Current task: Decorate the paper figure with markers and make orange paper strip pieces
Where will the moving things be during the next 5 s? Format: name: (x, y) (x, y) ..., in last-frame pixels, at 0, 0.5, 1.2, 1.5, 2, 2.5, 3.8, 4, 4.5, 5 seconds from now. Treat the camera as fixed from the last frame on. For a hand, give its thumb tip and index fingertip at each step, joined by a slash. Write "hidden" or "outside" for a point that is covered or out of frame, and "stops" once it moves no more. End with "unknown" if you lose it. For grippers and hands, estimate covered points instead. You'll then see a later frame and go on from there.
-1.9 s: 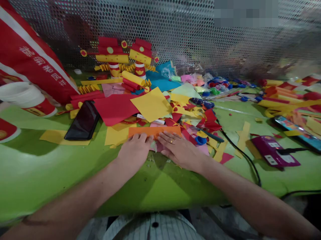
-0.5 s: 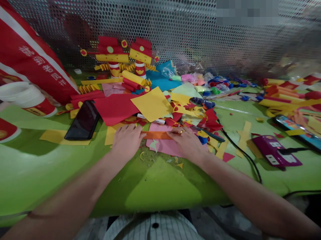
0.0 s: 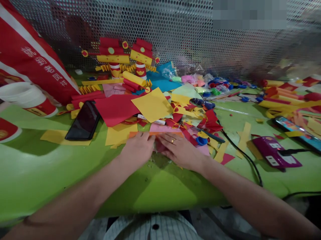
folded orange paper strip: (156, 134) (156, 135) (159, 135) (159, 135) (159, 134) (194, 116) (180, 121) (196, 113) (182, 120) (176, 118)
left hand: (150, 144)/(151, 140) (148, 146)/(143, 137) (136, 139)/(139, 140) (142, 136)/(139, 130) (144, 136)/(140, 138) (168, 130)/(162, 131) (164, 138)/(156, 147) (149, 126)/(147, 130) (133, 118)/(137, 113) unknown
right hand: (162, 151)/(157, 139) (162, 152)/(159, 139) (181, 144)/(171, 140) (182, 142)/(170, 140) (178, 133)/(171, 131) (170, 125)/(170, 132) (168, 131)/(168, 134) (182, 116)/(181, 123) (171, 125)/(170, 125) (168, 122)/(168, 122)

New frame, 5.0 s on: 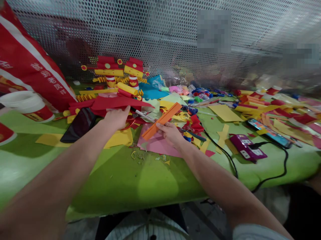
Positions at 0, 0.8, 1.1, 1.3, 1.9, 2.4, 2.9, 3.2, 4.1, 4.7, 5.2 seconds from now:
folded orange paper strip: (162, 121) (179, 113) (186, 109) (186, 109) (182, 111) (183, 111) (183, 111) (183, 111) (184, 111) (184, 111) (184, 113)
red-handled scissors: (132, 118) (127, 110) (132, 119) (134, 122) (136, 125) (137, 126) stops
right hand: (155, 124)/(156, 124) (167, 114)/(170, 118) (174, 111)/(176, 113) (173, 112)/(175, 114) (170, 116)/(170, 117) (169, 117)/(169, 118) (169, 117)/(170, 118) (170, 117)/(171, 117) (169, 116)/(171, 117) (168, 116)/(170, 117) (168, 119)/(167, 119)

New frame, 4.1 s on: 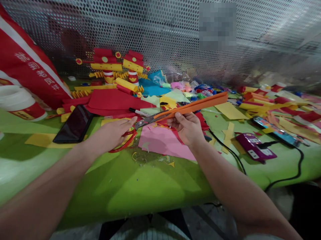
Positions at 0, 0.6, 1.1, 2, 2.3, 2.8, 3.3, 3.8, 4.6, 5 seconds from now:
folded orange paper strip: (191, 107) (191, 108) (191, 110) (187, 111) (187, 112) (186, 112) (183, 114) (183, 115) (183, 113) (182, 111)
right hand: (174, 113)/(176, 114) (173, 114)/(174, 115) (173, 116)/(171, 117) (172, 118)/(169, 117) (170, 119)/(167, 119) (169, 119)/(167, 120) (167, 121)/(164, 121) (165, 123)/(163, 123) (169, 119)/(167, 120) (172, 117)/(169, 118)

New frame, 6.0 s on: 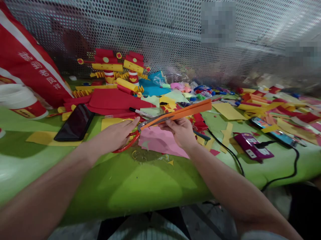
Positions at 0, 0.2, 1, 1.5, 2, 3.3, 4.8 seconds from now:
folded orange paper strip: (179, 114) (177, 115) (178, 115) (176, 117) (174, 116) (172, 116) (167, 119)
left hand: (126, 133)/(137, 120) (130, 135)/(140, 121) (133, 136)/(141, 124) (131, 137)/(142, 123) (130, 135)/(140, 122) (130, 134)/(140, 123) (135, 137)/(143, 122)
right hand: (167, 119)/(165, 119) (164, 123)/(162, 122) (164, 122)/(163, 122) (162, 123)/(161, 123) (172, 117)/(166, 119) (169, 119)/(166, 118) (163, 124)/(160, 123)

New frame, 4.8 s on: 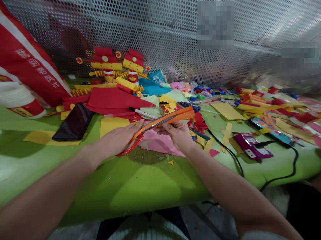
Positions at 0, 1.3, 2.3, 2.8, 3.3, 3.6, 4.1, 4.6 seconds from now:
left hand: (135, 137)/(142, 122) (136, 139)/(145, 126) (132, 139)/(144, 126) (137, 141)/(147, 124) stops
right hand: (163, 123)/(160, 123) (162, 125)/(160, 128) (161, 126)/(160, 127) (159, 127)/(158, 128) (159, 129)/(158, 130) (159, 130)/(159, 130) (168, 121)/(166, 121) (174, 115)/(172, 116)

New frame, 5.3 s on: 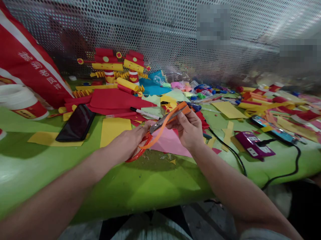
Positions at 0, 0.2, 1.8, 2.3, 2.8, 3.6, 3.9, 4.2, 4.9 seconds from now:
folded orange paper strip: (166, 121) (167, 120) (167, 123) (167, 120) (167, 116) (163, 124) (159, 127) (156, 128) (163, 125)
red-handled scissors: (152, 130) (153, 129) (155, 129) (144, 126) (135, 124) (131, 124) stops
thin orange paper offcut: hidden hidden hidden hidden (144, 107) (140, 116) stops
right hand: (178, 113)/(176, 114) (178, 113)/(176, 115) (177, 114)/(174, 115) (176, 113)/(174, 116) (183, 107)/(183, 110) (178, 115)/(172, 117) (173, 117)/(171, 117) (161, 124)/(163, 123) (158, 127)/(159, 124)

